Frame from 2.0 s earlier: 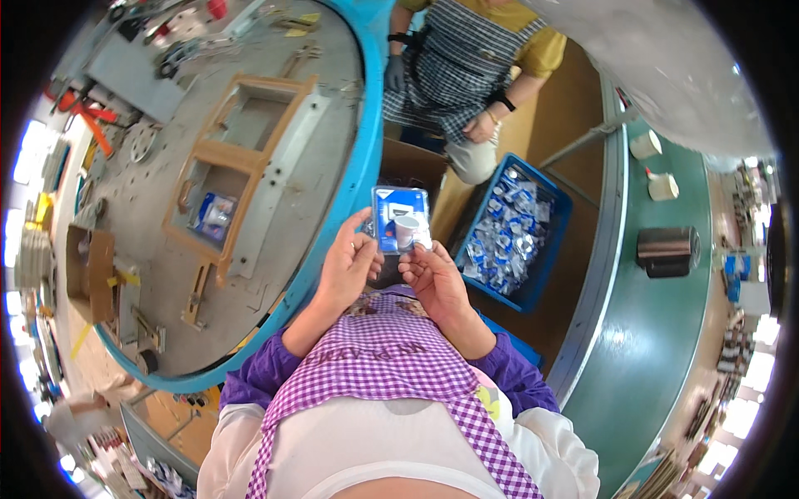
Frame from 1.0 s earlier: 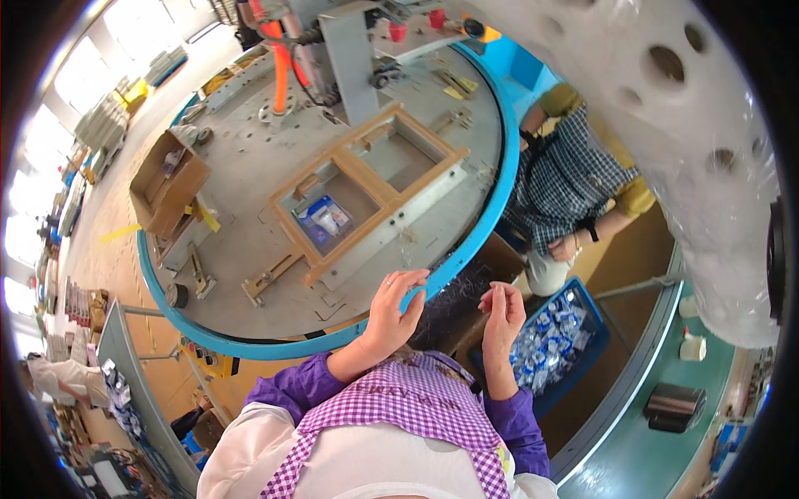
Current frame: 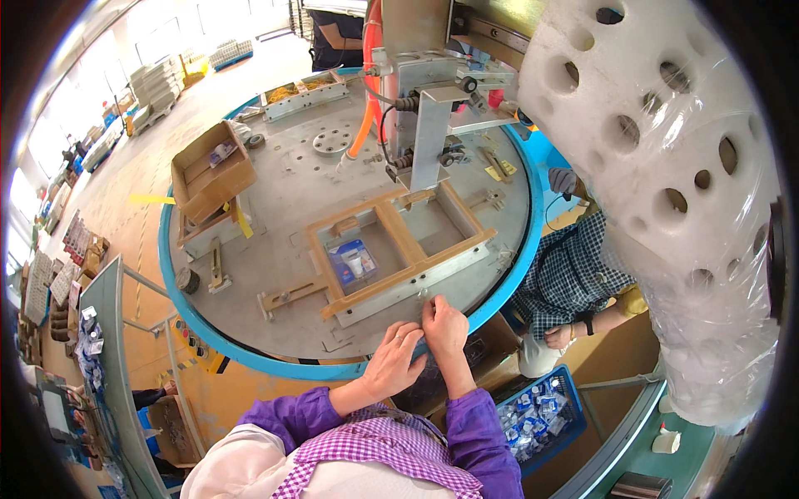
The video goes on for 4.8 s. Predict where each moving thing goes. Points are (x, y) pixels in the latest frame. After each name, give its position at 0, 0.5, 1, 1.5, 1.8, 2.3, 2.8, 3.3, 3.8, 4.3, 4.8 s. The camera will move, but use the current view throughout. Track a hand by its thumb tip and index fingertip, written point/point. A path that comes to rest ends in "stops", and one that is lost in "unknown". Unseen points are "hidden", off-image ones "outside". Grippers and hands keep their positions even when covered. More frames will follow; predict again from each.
blue-card blister pack with white item: hidden hidden hidden hidden hidden hidden (506, 241) (503, 248) (516, 272) (444, 350) (435, 348)
left hand: (423, 357)/(422, 333) (421, 355)/(421, 330) (429, 344)/(424, 325) (435, 349)/(435, 330) (425, 352)/(427, 335) (425, 357)/(429, 339) (423, 358)/(427, 343) (423, 356)/(427, 348) (422, 350)/(423, 333) (438, 336)/(447, 336) (427, 335)/(433, 332)
right hand: (428, 303)/(435, 310) (425, 301)/(434, 305) (435, 296)/(446, 301) (441, 301)/(452, 307) (435, 303)/(444, 309) (433, 304)/(439, 309) (484, 291)/(481, 295) (509, 271)/(515, 252) (533, 267)/(535, 268) (498, 324)/(489, 334) (475, 352)/(470, 354)

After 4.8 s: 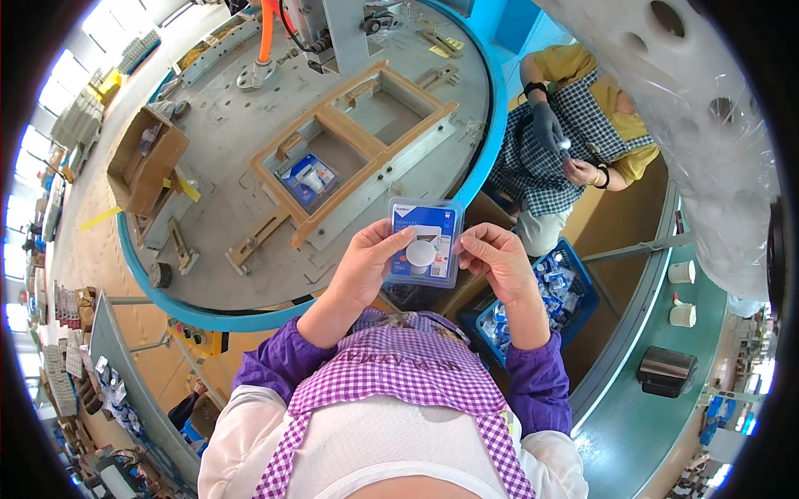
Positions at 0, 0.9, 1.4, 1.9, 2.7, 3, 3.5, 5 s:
blue-card blister pack with white item: (423, 243) (414, 266) (444, 346) (441, 341) (456, 234) (443, 246) (462, 251) (479, 273)
clear plastic trim strip: hidden hidden (434, 270) (473, 267) (459, 291) hidden hidden hidden
left hand: (410, 231)/(416, 226) (421, 260)/(423, 247) (439, 349)/(456, 322) (438, 344)/(472, 306) (440, 205)/(442, 214) (436, 217)/(437, 222) (432, 199)/(447, 222) (461, 235)/(464, 241)
right hand: (470, 238)/(465, 240) (454, 259)/(454, 258) (446, 240)/(448, 245) (474, 243)/(475, 245) (481, 270)/(480, 272) (480, 252)/(470, 254) (486, 267)/(481, 269) (494, 294)/(489, 294)

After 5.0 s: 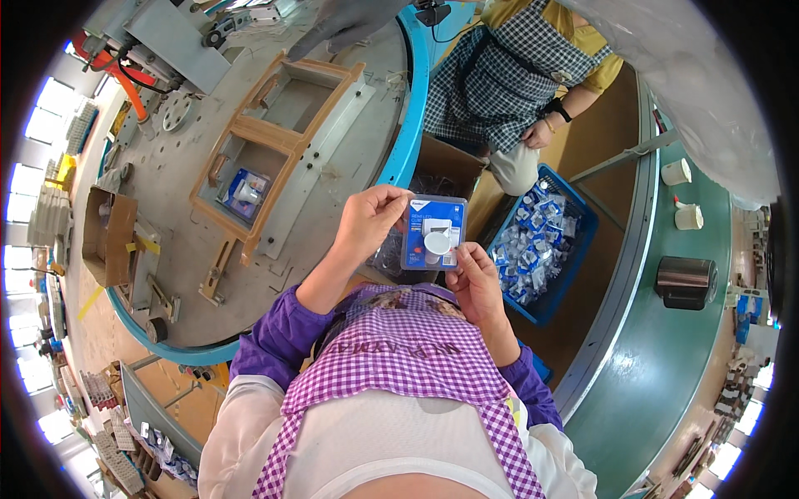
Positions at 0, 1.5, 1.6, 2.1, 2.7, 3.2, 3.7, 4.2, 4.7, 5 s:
blue-card blister pack with white item: (434, 233) (467, 258) (461, 257) hidden hidden hidden hidden hidden hidden hidden
left hand: (405, 198)/(412, 202) (435, 239)/(426, 247) (426, 239)/(415, 241) (402, 216)/(397, 211) (341, 226)/(331, 227) (341, 224)/(331, 226) (346, 222)/(333, 224) (345, 231)/(330, 233) (342, 247)/(331, 246) (340, 246)/(329, 244)
right hand: (464, 248)/(460, 250) (495, 261)/(489, 271) (497, 263)/(493, 274) (522, 256)/(513, 253) (375, 127)/(380, 123) (358, 130)/(367, 125) (360, 131)/(369, 123) (358, 136)/(367, 130) (367, 148)/(370, 140) (364, 149)/(367, 152)

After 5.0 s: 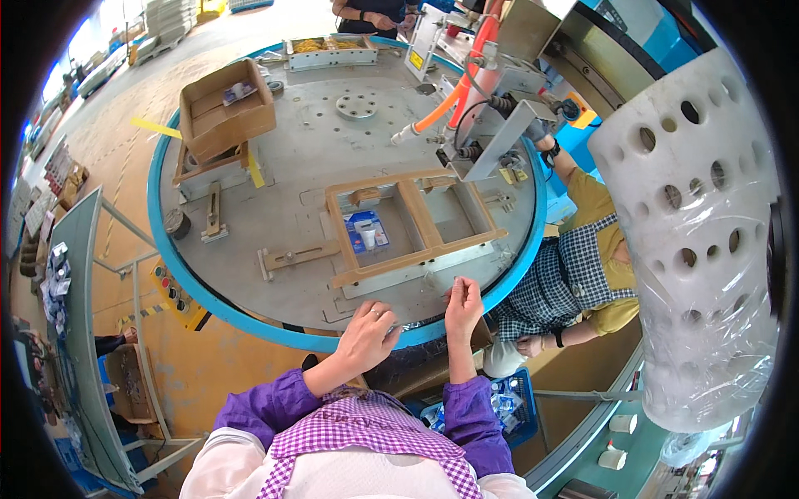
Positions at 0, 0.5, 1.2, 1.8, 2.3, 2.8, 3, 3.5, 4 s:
blue-card blister pack with white item: hidden (514, 239) (508, 273) (419, 321) (426, 335) (434, 350) (430, 361) (420, 360) (426, 366)
left hand: (399, 330)/(394, 323) (395, 327)/(393, 321) (393, 321)/(392, 304) (415, 303)/(418, 304) (429, 321)/(432, 325) (431, 354)/(435, 358) (428, 357)/(440, 359) (427, 350)/(434, 349) (432, 354)/(444, 356)
right hand: (459, 282)/(456, 284) (520, 280)/(521, 282) (531, 273)/(530, 267) (463, 320)/(454, 323) (456, 344)/(452, 343) (456, 345)/(457, 348) (459, 349)/(459, 346) (462, 355)/(456, 358) (459, 347)/(452, 351)

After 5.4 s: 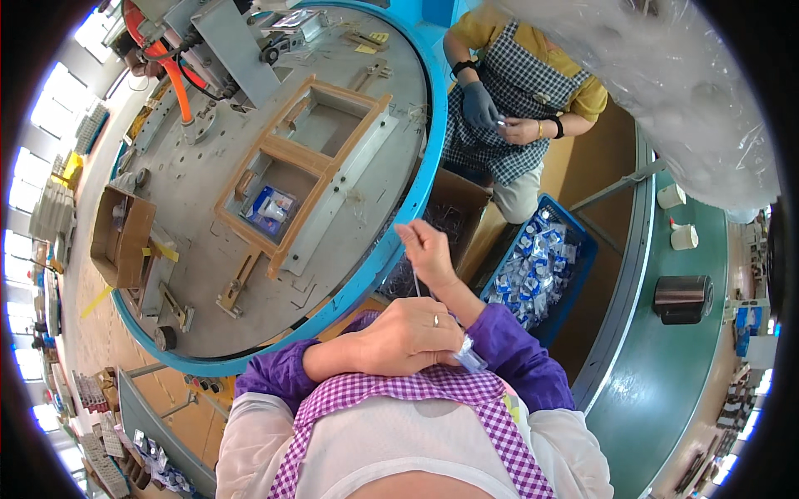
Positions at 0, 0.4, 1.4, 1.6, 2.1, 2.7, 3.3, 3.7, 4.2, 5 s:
blue-card blister pack with white item: (467, 354) (455, 349) (368, 222) (384, 239) (396, 252) (401, 272) (395, 272) (406, 266) (416, 253) (486, 273)
clear plastic trim strip: (416, 279) (430, 265) (456, 239) (436, 267) hidden hidden hidden hidden hidden hidden
left hand: (450, 361)/(456, 350) (434, 343)/(436, 330) (329, 196)/(341, 204) (355, 210)/(362, 217) (380, 236)/(379, 238) (398, 249)/(396, 249) (394, 243)/(394, 242) (411, 234)/(412, 235) (408, 220)/(412, 222) (421, 238)/(428, 235)
right hand: (401, 229)/(408, 243) (431, 287)/(422, 295) (482, 248)/(477, 265) (438, 251)/(441, 252) (430, 240)/(422, 234) (434, 251)/(429, 253) (428, 254)/(424, 257) (439, 243)/(436, 252) (454, 254)/(453, 256) (503, 286)/(499, 288)

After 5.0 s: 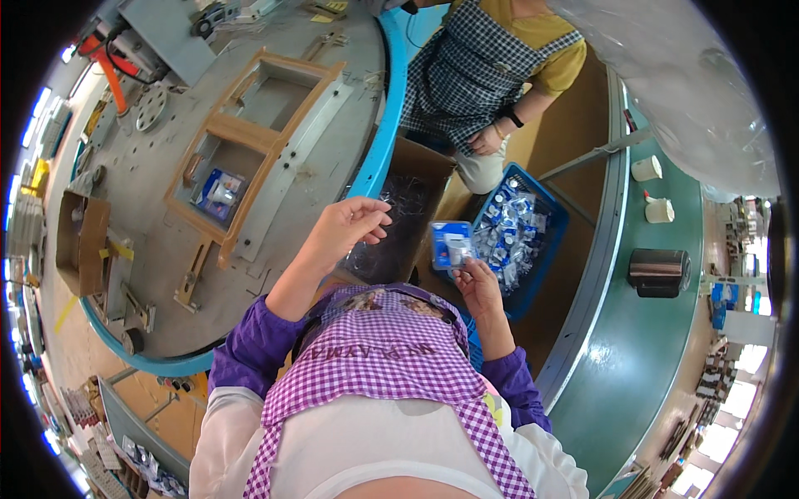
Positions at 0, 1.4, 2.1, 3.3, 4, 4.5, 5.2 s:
blue-card blister pack with white item: hidden hidden hidden (369, 69) (382, 86) (367, 222) (340, 236)
left hand: (378, 213)/(386, 210) (384, 200)/(389, 196) (400, 198)/(394, 194) (372, 227)/(370, 220) (365, 212)/(353, 182) (359, 207)/(355, 201) (294, 209)/(328, 193)
right hand: (471, 259)/(467, 261) (380, 140)/(378, 136) (386, 136)/(382, 136) (396, 86)/(390, 56) (403, 82)/(406, 87) (390, 164)/(389, 164) (380, 209)/(378, 211)

